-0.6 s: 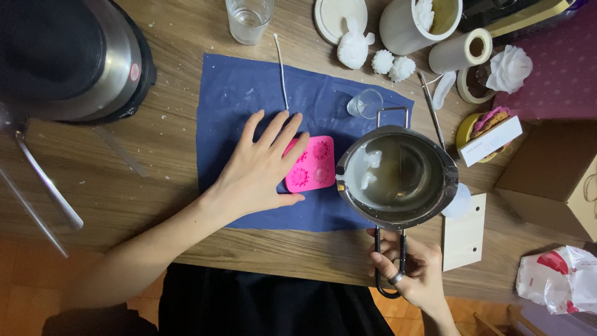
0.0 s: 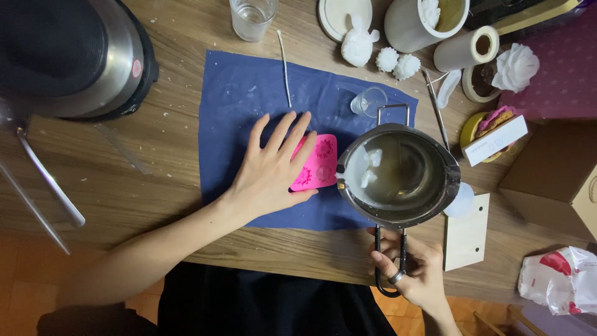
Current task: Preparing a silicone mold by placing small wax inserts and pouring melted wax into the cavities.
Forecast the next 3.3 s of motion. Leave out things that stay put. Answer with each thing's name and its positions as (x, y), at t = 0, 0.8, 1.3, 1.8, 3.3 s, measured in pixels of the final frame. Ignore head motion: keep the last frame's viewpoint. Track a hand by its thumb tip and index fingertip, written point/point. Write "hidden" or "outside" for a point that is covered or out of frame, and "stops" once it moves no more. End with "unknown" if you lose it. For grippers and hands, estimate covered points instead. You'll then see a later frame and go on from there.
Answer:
steel wax melting pot with black handle: (398, 175) (402, 174) (426, 175) (433, 175) (424, 173)
right hand: (372, 255)/(371, 236) (376, 258)/(373, 235) (398, 263)/(393, 238) (401, 262)/(396, 238) (393, 258)/(389, 235)

